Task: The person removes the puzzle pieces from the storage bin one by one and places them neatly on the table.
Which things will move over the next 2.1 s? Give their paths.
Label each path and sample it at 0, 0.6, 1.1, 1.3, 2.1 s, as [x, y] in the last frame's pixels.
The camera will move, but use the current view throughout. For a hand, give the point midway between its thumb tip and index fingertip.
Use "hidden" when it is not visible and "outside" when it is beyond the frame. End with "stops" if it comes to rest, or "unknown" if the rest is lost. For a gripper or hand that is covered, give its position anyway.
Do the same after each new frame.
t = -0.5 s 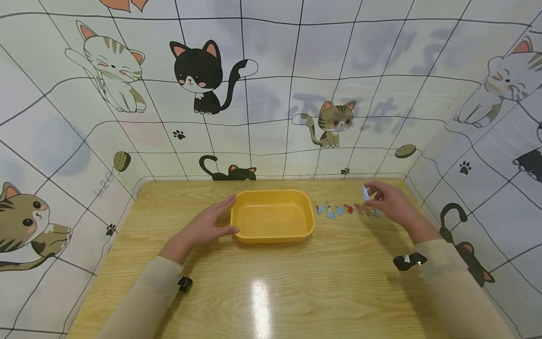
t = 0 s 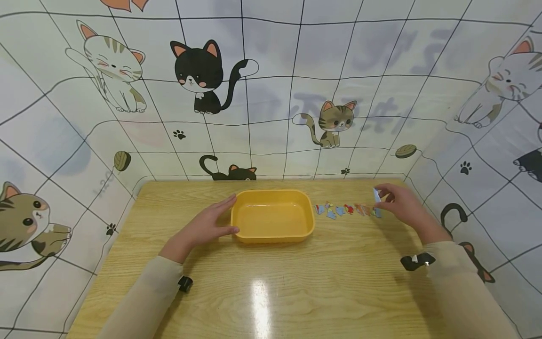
light blue puzzle piece: [377, 196] [388, 203] [385, 209] stops
right hand: [378, 197] [391, 204] [388, 209] stops

